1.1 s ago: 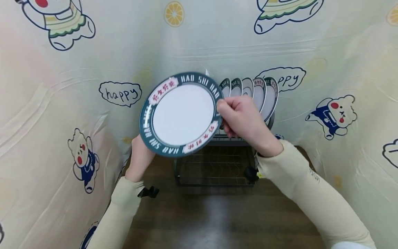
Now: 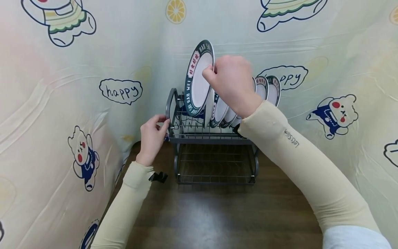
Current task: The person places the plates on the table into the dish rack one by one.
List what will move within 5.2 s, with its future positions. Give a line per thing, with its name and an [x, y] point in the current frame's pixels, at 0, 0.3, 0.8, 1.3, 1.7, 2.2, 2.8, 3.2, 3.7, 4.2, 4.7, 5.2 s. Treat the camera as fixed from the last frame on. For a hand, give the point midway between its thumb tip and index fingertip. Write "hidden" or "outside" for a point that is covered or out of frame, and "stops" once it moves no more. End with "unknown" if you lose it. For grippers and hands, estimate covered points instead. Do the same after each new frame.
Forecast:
white plate with green lettered rim: [200, 79] [196, 81] [195, 85] [198, 92] [199, 93] [200, 96] stops
right hand: [214, 74] [198, 77] [184, 78] [186, 81] [186, 82] [189, 83] [195, 84] [196, 83] [196, 79] [215, 93] [226, 114] [239, 134]

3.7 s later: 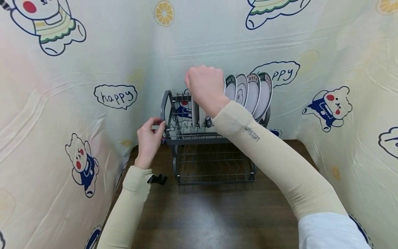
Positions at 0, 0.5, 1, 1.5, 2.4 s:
right hand: [187, 80] [206, 93] [218, 113] [232, 132] [244, 158]

